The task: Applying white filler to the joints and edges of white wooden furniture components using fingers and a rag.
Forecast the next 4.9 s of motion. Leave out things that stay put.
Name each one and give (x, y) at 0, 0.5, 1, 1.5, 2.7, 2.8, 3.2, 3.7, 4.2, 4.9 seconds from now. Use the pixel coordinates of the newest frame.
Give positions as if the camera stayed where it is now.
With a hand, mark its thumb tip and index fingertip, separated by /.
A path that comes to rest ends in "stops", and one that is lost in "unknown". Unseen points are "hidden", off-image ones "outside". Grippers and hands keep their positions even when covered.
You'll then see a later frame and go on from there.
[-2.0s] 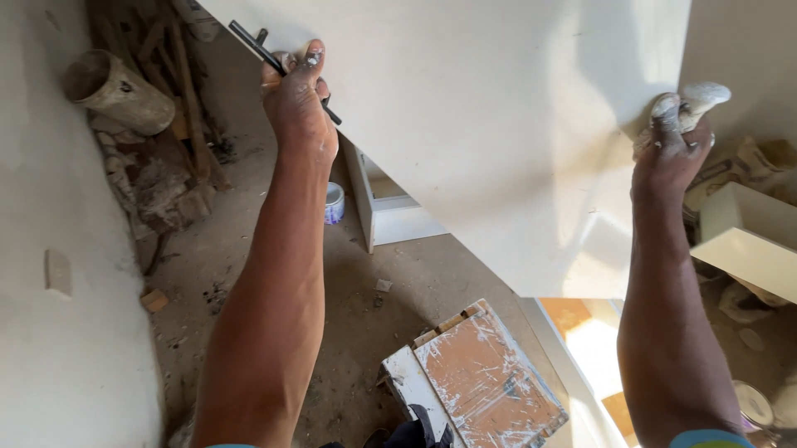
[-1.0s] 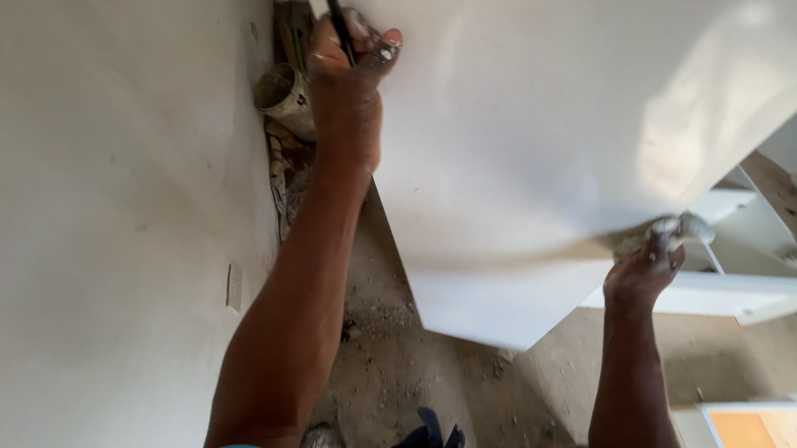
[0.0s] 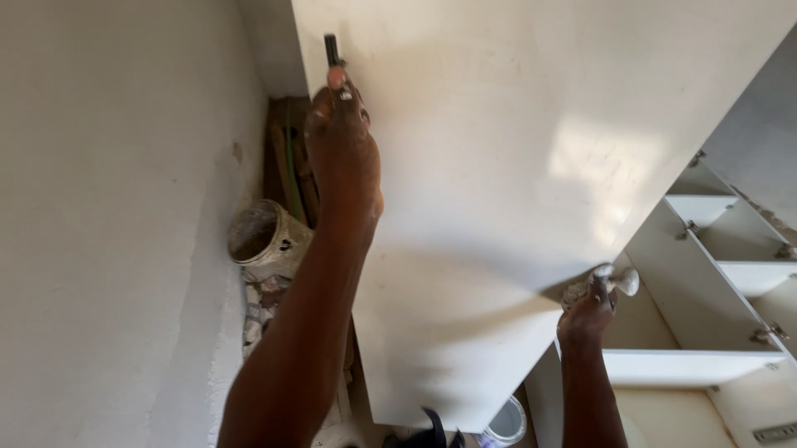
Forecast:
white cabinet door with black handle: (498, 174) (423, 42) (403, 14) outside outside outside outside outside outside outside
wadded white rag: (604, 285) (512, 167) (497, 134) (488, 89) (448, 14) (450, 16) (455, 6) (454, 0) (458, 12) (457, 9)
left hand: (331, 69)/(348, 124) outside outside outside outside outside outside outside outside outside
right hand: (606, 267)/(601, 297) (512, 154)/(509, 154) (495, 122)/(501, 119) (485, 81)/(489, 81) (443, 5)/(449, 13) (447, 9)/(450, 16) (456, 3)/(455, 8) outside/(452, 1) (459, 8)/(458, 9) (457, 0)/(456, 8)

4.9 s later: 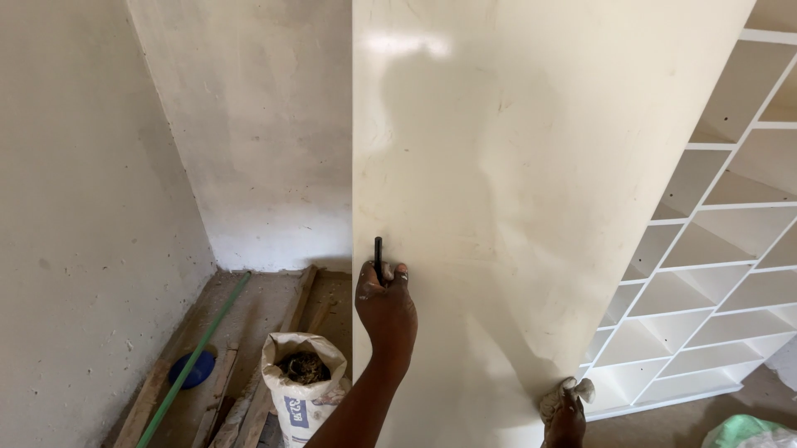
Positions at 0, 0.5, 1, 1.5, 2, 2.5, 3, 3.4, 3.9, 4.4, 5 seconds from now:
white cabinet door with black handle: (511, 205) (504, 205) (503, 199) (492, 218) (490, 220) (452, 268) (452, 268) (452, 268) (452, 268) hidden hidden
wadded white rag: (568, 397) (559, 388) (558, 377) (554, 366) (550, 366) (564, 431) outside outside outside hidden hidden
left hand: (399, 269)/(389, 286) (406, 267)/(397, 283) (407, 269)/(401, 280) (414, 256)/(405, 264) (412, 260)/(401, 250) (428, 355)/(411, 341) outside outside outside unknown
right hand: (572, 379)/(561, 380) (564, 370)/(558, 380) (562, 359)/(565, 380) (557, 346)/(560, 365) (546, 349)/(544, 369) (553, 430)/(547, 440) outside outside outside unknown

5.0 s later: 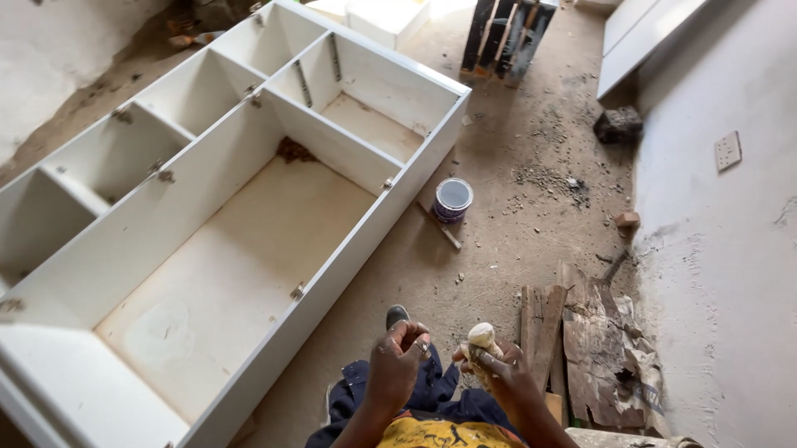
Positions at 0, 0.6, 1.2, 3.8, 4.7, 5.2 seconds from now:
wadded white rag: (482, 348) (539, 206) (538, 127) (585, 62) outside outside
purple and white filler can: (452, 200) (452, 200) (452, 200) (528, 59) outside outside
left hand: (427, 336)/(430, 337) (473, 149)/(474, 154) (475, 145)/(473, 149) (532, 61)/(520, 71) outside outside
right hand: (468, 349)/(461, 349) (535, 210)/(533, 215) (542, 129)/(541, 135) (586, 63)/(580, 62) outside outside

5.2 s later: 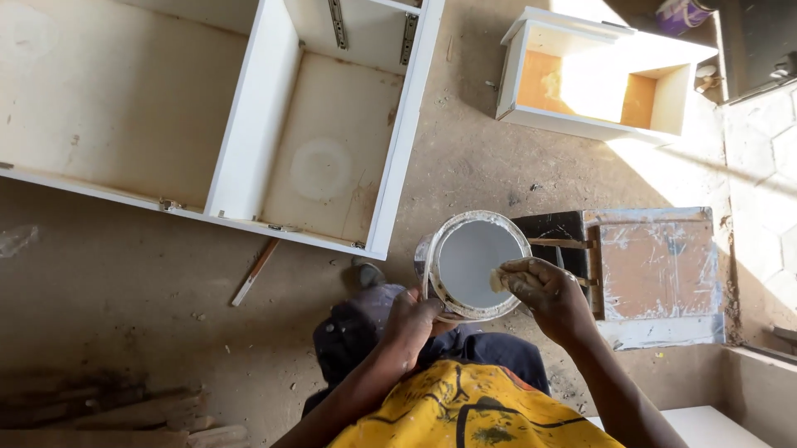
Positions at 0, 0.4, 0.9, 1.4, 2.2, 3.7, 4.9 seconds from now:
wadded white rag: (508, 280) (482, 254) (469, 201) (459, 187) (461, 186) (451, 197) (391, 219)
purple and white filler can: (476, 266) (461, 239) (456, 194) stops
left hand: (442, 304)/(438, 282) (436, 258)/(445, 249) (453, 208)/(446, 203) (450, 212)/(443, 224) (438, 232)/(441, 236) (433, 231)/(437, 234) (400, 237)/(408, 232)
right hand: (511, 282)/(503, 268) (478, 253)/(477, 249) (462, 197)/(467, 202) (454, 185)/(459, 186) (458, 190)/(458, 193) (447, 193)/(450, 197) (389, 217)/(390, 212)

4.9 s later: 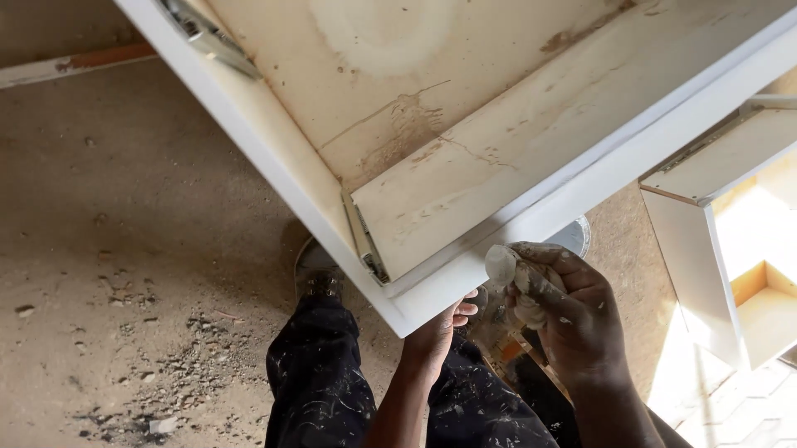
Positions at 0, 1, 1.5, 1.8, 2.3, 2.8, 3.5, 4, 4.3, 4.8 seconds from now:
wadded white rag: (513, 281) (461, 258) (413, 298) (574, 192) (586, 178) (316, 370) (601, 166) (328, 273) (409, 369) (569, 290)
left hand: (459, 293)/(477, 292) (427, 306)/(441, 288) (415, 301)/(426, 301) (464, 296)/(484, 295) (474, 296)/(484, 294) (484, 291)/(495, 296) (500, 290)/(504, 286) (466, 289)/(473, 287) (467, 294)/(472, 295) (519, 317)/(520, 309)
right hand: (519, 278)/(514, 256) (463, 269)/(451, 263) (420, 302)/(410, 293) (575, 194)/(558, 199) (581, 179)/(585, 179) (334, 373)/(328, 386) (598, 162)/(590, 165) (325, 280)/(327, 281) (409, 370)/(401, 366) (573, 295)/(576, 292)

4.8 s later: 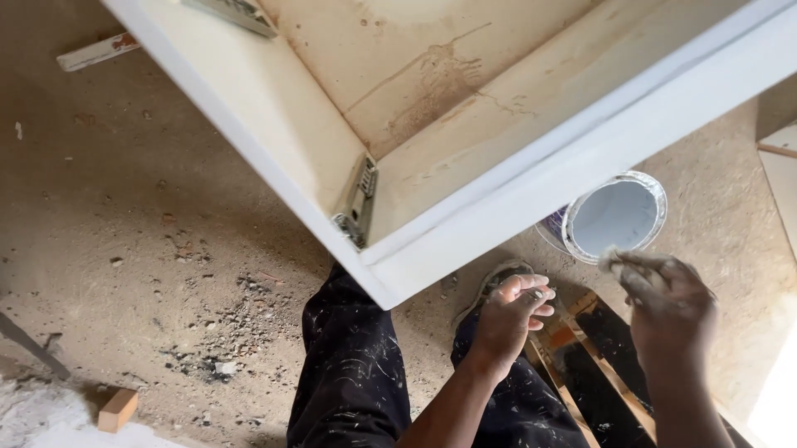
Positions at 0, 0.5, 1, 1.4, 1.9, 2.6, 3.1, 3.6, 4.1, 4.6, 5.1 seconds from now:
wadded white rag: (615, 264) (603, 198) (602, 196) (591, 223) (584, 220) (763, 329) (781, 266) (709, 183) (702, 51) (728, 28) (751, 16)
left hand: (542, 291)/(549, 283) (592, 280)/(589, 267) (586, 271)/(579, 261) (577, 273)/(573, 267) (574, 271)/(571, 265) (619, 374)/(622, 367) (615, 170)/(684, 262) (620, 188)/(629, 298) (532, 258)/(528, 371) (385, 231)/(420, 331) (377, 208)/(421, 330)
right hand: (620, 269)/(624, 267) (595, 201)/(599, 193) (598, 201)/(595, 194) (595, 228)/(593, 214) (597, 210)/(588, 219) outside/(737, 274) outside/(771, 208) (732, 174)/(727, 147) (713, 59)/(699, 55) (721, 30)/(713, 33) (758, 4)/(712, 26)

